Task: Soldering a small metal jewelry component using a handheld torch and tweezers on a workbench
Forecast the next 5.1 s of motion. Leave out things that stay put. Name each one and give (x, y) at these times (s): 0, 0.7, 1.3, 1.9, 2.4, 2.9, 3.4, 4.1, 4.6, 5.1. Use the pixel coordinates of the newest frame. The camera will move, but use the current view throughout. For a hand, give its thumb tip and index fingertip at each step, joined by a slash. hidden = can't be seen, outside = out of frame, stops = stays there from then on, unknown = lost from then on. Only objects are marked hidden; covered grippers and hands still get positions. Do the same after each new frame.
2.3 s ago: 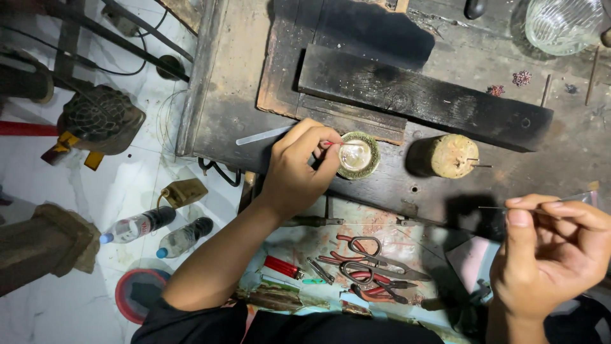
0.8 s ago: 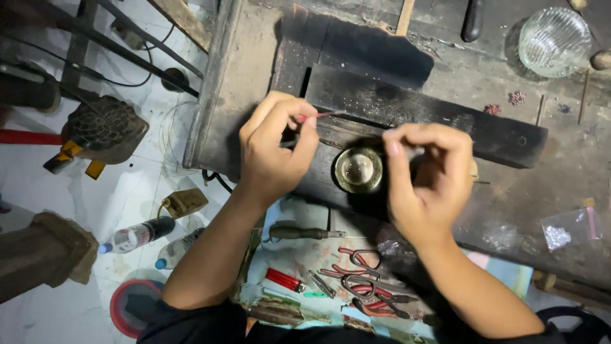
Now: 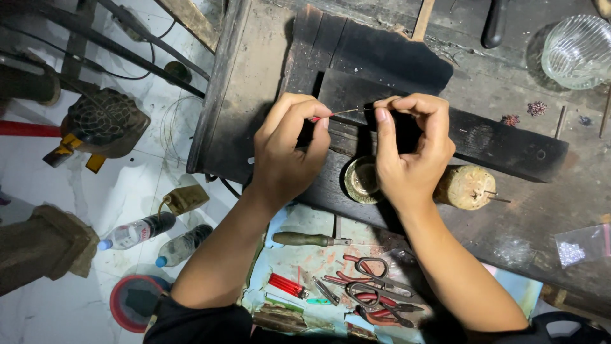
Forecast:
thin red-handled applicator: (327, 116) (326, 117) (326, 117) (326, 118) (325, 117) (324, 118) (324, 117) (324, 117) (324, 116) (349, 170)
thin metal wire: (368, 109) (367, 109) (368, 109) (367, 109) (367, 109) (366, 109) (366, 108) (366, 108) (366, 108) (406, 161)
left hand: (320, 114)/(327, 117) (321, 114)/(326, 117) (319, 114)/(325, 118) (320, 115)/(326, 118) (320, 115)/(326, 118) (319, 115)/(325, 118) (319, 115)/(325, 118) (319, 115)/(325, 118) (318, 114)/(325, 117) (344, 165)/(351, 168)
right hand: (385, 106)/(399, 109) (383, 106)/(396, 108) (384, 105)/(396, 108) (383, 105)/(396, 107) (383, 106)/(396, 108) (383, 105)/(396, 107) (383, 104)/(397, 106) (382, 104)/(396, 106) (383, 104)/(396, 107) (434, 160)/(463, 161)

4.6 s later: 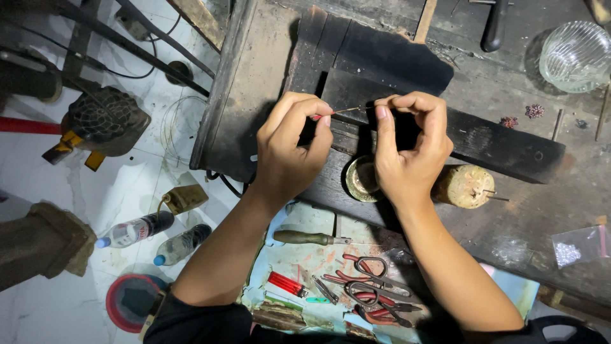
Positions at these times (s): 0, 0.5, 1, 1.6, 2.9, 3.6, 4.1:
small round green ceramic bowl: (365, 179) (365, 179) (409, 156) (579, 49) (504, 54) stops
thin red-handled applicator: (327, 114) (345, 159) (499, 43) stops
thin metal wire: (368, 107) (408, 158) hidden hidden hidden hidden hidden
left hand: (322, 111)/(328, 115) (346, 163)/(353, 166) (416, 179)/(410, 134) (562, 78)/outside (426, 343)/(435, 316) (427, 324)/(447, 318) (308, 336)/(316, 314)
right hand: (386, 104)/(398, 106) (435, 157)/(463, 159) (515, 272)/(531, 268) (565, 272)/(581, 264) (568, 238)/(562, 233) (544, 327)/(523, 284) (428, 277)/(492, 226)

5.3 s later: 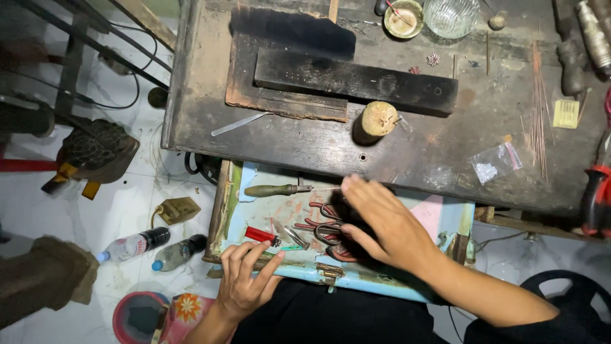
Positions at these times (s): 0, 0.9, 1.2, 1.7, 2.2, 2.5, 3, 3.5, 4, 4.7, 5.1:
light blue tool drawer: (339, 229) (336, 196) (334, 210) (334, 210) (334, 210) (337, 212) (342, 203) (346, 211) (342, 214) (341, 203) (341, 203)
metal gas torch with hose: hidden hidden hidden hidden hidden hidden hidden outside (165, 177) (315, 153) (348, 168)
red lighter: (262, 236) (262, 236) (262, 236) (262, 236) (262, 236) (262, 236) (262, 236) (262, 236) (262, 236) (272, 195) (279, 168)
left hand: (284, 271)/(281, 254) (326, 250)/(329, 182) (409, 225)/(421, 194) (317, 180)/(345, 165) (10, 140)/(51, 126) (165, 77)/(162, 62) (152, 52)/(150, 45) (29, 153)/(36, 139) (214, 209)/(225, 199) (281, 188)/(281, 178) (273, 163)/(277, 173)
right hand: (344, 229)/(342, 187) (303, 245)/(322, 234) (222, 280)/(236, 260) (183, 298)/(186, 274) (316, 261)/(313, 214) (323, 245)/(324, 223) (329, 225)/(333, 213) (335, 218)/(333, 202) (240, 244)/(247, 242) (332, 207)/(313, 195) (348, 219)/(360, 177)

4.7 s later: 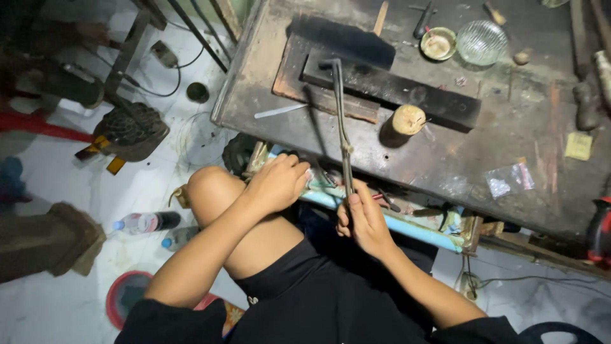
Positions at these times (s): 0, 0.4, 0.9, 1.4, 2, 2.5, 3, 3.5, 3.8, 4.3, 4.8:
light blue tool drawer: (363, 196) (363, 196) (363, 196) (363, 196) (363, 196) (359, 186) (361, 169) stops
metal gas torch with hose: (346, 145) (374, 161) (354, 170) (341, 165) (328, 149) (290, 134) (293, 130) (295, 130) stops
red lighter: (304, 161) (310, 155) (338, 115) (328, 103) (296, 152) hidden hidden hidden hidden hidden hidden
left hand: (307, 176)/(307, 168) (306, 149)/(306, 160) (335, 85)/(346, 121) (327, 80)/(334, 111) (313, 180)/(313, 159) (280, 161)/(281, 130) (285, 160)/(283, 132) (286, 159)/(285, 131) (285, 157)/(283, 128) stops
right hand: (354, 196)/(337, 184) (367, 208)/(385, 170) (344, 219)/(363, 174) (329, 215)/(350, 168) (313, 200)/(336, 154) (282, 226)/(284, 153) (290, 234)/(289, 163) (289, 232)/(293, 164) (290, 235)/(289, 165) stops

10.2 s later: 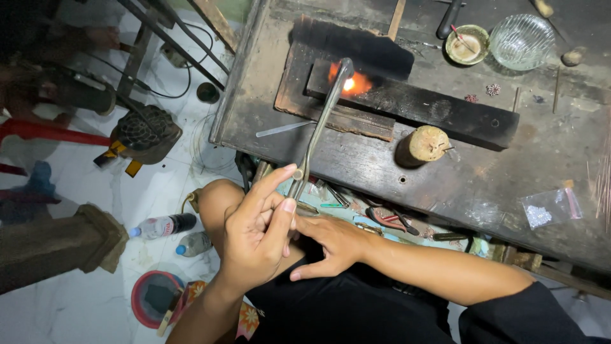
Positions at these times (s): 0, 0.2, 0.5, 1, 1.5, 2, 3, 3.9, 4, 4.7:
metal gas torch with hose: (305, 168) (305, 168) (287, 161) (275, 161) (282, 164) (297, 170) (305, 168) stops
metal tweezers: (283, 128) (283, 128) (283, 128) (318, 142) (356, 156) (361, 107) stops
left hand: (289, 203)/(290, 169) (289, 202)/(291, 169) (278, 196)/(274, 162) (267, 192)/(263, 160) (271, 192)/(268, 164) (286, 199)/(286, 169) (293, 197)/(294, 167) stops
right hand: (296, 276)/(286, 211) (296, 276)/(285, 210) (292, 244)/(283, 217) (283, 152)/(271, 126) (362, 151)/(356, 151) (374, 130)/(381, 124) (368, 120)/(374, 127) (364, 121)/(371, 118) stops

